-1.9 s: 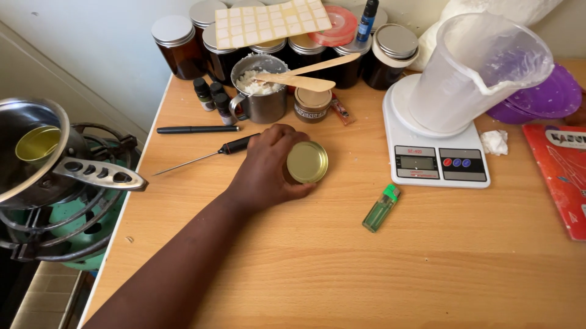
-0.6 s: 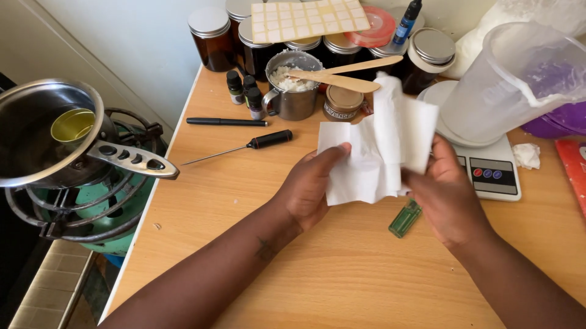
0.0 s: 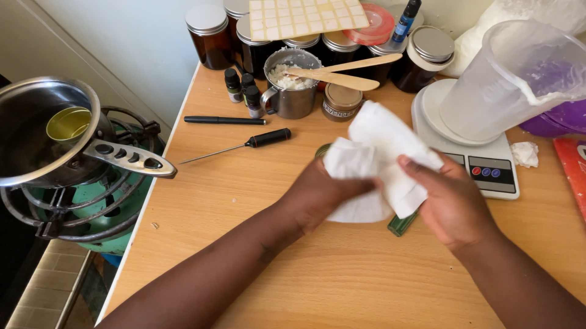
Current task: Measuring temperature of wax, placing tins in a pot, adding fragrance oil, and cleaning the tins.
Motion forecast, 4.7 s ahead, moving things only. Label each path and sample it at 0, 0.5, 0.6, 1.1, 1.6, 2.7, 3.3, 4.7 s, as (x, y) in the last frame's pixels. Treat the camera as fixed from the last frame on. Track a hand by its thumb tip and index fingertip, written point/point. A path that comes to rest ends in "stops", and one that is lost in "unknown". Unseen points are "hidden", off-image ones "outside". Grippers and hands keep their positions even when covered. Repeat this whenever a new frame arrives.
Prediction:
small white tissue piece: (353, 178) (319, 139) (317, 143) (289, 120) (358, 163) (391, 163) (392, 151) (393, 140)
large folded white tissue: (396, 151) (420, 136) (430, 132) (365, 301) (356, 296) stops
left hand: (379, 186)/(369, 163) (286, 121)/(288, 124) (275, 110)/(279, 117) (266, 88)/(268, 90) (363, 148)/(370, 158) (368, 164)/(375, 148) (367, 155)/(358, 153) (349, 191)/(333, 132)
right hand: (402, 162)/(393, 145) (446, 137)/(435, 116) (458, 133)/(458, 122) (384, 288)/(359, 278) (481, 132)/(397, 143) (442, 148)/(450, 114) (424, 151)/(435, 145) (407, 145)/(417, 131)

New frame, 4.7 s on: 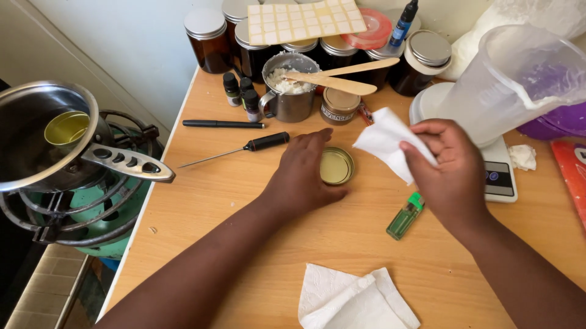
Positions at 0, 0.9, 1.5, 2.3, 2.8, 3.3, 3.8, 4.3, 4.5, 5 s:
gold metal tin lid: (335, 166) (325, 162) (329, 163) (329, 162) (331, 164) (331, 164) (328, 165) (326, 163) (328, 163) (317, 122)
small white tissue piece: (389, 142) (332, 152) (339, 152) (341, 173) (345, 162) (342, 155) (335, 152) (332, 159) (339, 152) (404, 111)
left hand: (346, 192)/(330, 134) (335, 186)/(329, 136) (335, 187)/(330, 137) (338, 189)/(332, 139) (337, 188)/(332, 140) (337, 188)/(332, 139) (337, 187)/(332, 138) (336, 188)/(331, 139) (338, 186)/(331, 138) (318, 132)/(302, 111)
right hand: (403, 146)/(413, 132) (345, 170)/(343, 170) (353, 168)/(344, 167) (349, 175)/(348, 191) (364, 167)/(355, 175) (360, 165)/(347, 166) (355, 170)/(337, 169) (345, 175)/(338, 184) (354, 169)/(345, 164) (406, 125)/(402, 99)

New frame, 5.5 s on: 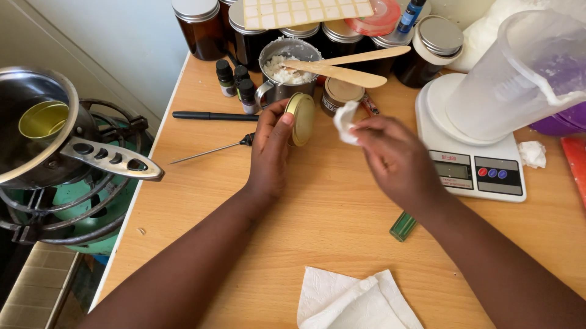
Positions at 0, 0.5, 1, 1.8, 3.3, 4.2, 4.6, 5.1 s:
gold metal tin lid: (300, 119) (299, 122) (344, 159) (332, 170) (342, 165) stops
small white tissue piece: (346, 122) (309, 190) (374, 131) (332, 144) (341, 122) (345, 139) (347, 159) (354, 138)
left hand: (288, 114)/(293, 99) (288, 121)/(289, 99) (349, 187)/(341, 135) (344, 187)/(320, 109) (359, 200)/(335, 105) (355, 192)/(343, 110) (356, 177)/(331, 101) (348, 157)/(323, 106)
right hand: (362, 144)/(353, 137) (343, 190)/(323, 195) (397, 138)/(382, 128) (354, 170)/(328, 164) (363, 149)/(344, 129) (350, 158)/(343, 135) (365, 149)/(349, 151) (375, 135)/(363, 125)

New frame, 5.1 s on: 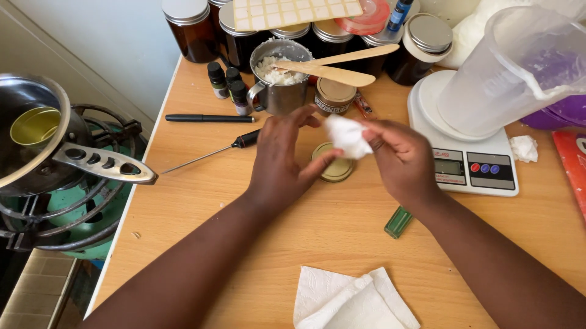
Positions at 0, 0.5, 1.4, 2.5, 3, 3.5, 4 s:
gold metal tin lid: (334, 164) (318, 163) (322, 158) (334, 162) (335, 149) (337, 155) (347, 158)
small white tissue piece: (347, 136) (327, 151) (335, 151) (367, 139) (361, 140) (357, 151) (375, 159)
left hand: (341, 155)/(315, 105) (333, 180)/(317, 108) (333, 184)/(319, 118) (344, 189)/(318, 116) (348, 177)/(329, 103) (343, 168)/(336, 152) (344, 176)/(340, 165)
right hand: (367, 133)/(355, 124) (341, 175)/(329, 177) (347, 174)/(335, 184) (370, 139)/(363, 123) (352, 142)/(346, 122) (348, 152)/(344, 142) (367, 145)/(365, 153)

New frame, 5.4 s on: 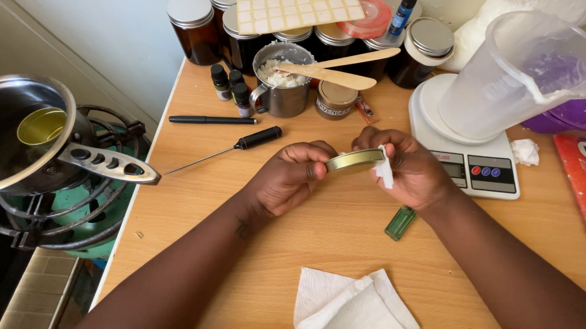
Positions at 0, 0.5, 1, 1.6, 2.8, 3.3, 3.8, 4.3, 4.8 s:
gold metal tin lid: (354, 162) (347, 176) (348, 164) (340, 174) (353, 170) (349, 169) (353, 171) (345, 154) (345, 158)
small white tissue piece: (384, 167) (367, 175) (375, 165) (364, 176) (372, 172) (379, 173) (373, 168) (369, 175) (364, 151)
left hand: (329, 168)/(332, 162) (342, 176)/(345, 173) (332, 165)/(335, 165) (343, 173)/(344, 172) (346, 175)/(348, 175) (331, 161)/(334, 167) (341, 167)/(341, 168) (311, 142)/(325, 138) (337, 149)/(338, 133)
right hand: (384, 144)/(376, 156) (357, 170)/(357, 176) (369, 151)/(367, 161) (349, 165)/(351, 172) (361, 156)/(361, 168) (378, 150)/(374, 162) (367, 150)/(364, 163) (374, 167)/(367, 161) (365, 135)/(356, 147)

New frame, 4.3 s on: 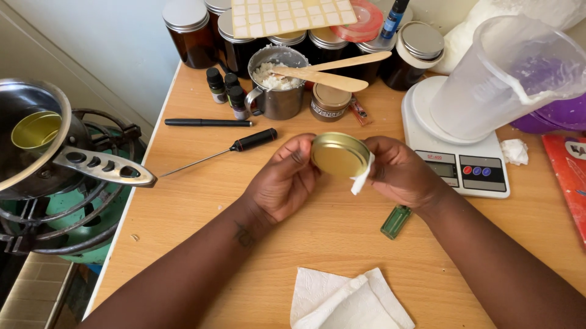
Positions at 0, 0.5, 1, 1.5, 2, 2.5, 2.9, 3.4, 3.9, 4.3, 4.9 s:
gold metal tin lid: (340, 155) (339, 159) (340, 152) (329, 154) (313, 168) (332, 149) (318, 152) (317, 152) (316, 151) (315, 150) (329, 137)
small white tissue piece: (363, 175) (358, 152) (369, 150) (357, 160) (337, 184) (367, 123) (339, 128) (345, 150) (326, 140) (337, 139) (333, 149)
left hand: (306, 143)/(319, 139) (331, 150)/(332, 134) (311, 137)/(323, 141) (299, 126)/(330, 128) (275, 128)/(322, 139) (297, 117)/(337, 117) (298, 115)/(326, 132) (303, 113)/(353, 119) (293, 113)/(354, 113) (278, 111)/(344, 112) (274, 108)/(355, 109)
right hand: (368, 168)/(361, 161) (358, 137)/(350, 148) (362, 140)/(348, 137) (353, 156)/(343, 144) (334, 172)/(327, 167) (393, 124)/(369, 108) (325, 172)/(313, 138) (351, 145)/(356, 121) (317, 188)/(304, 156) (307, 215)/(320, 145) (306, 209)/(308, 160)

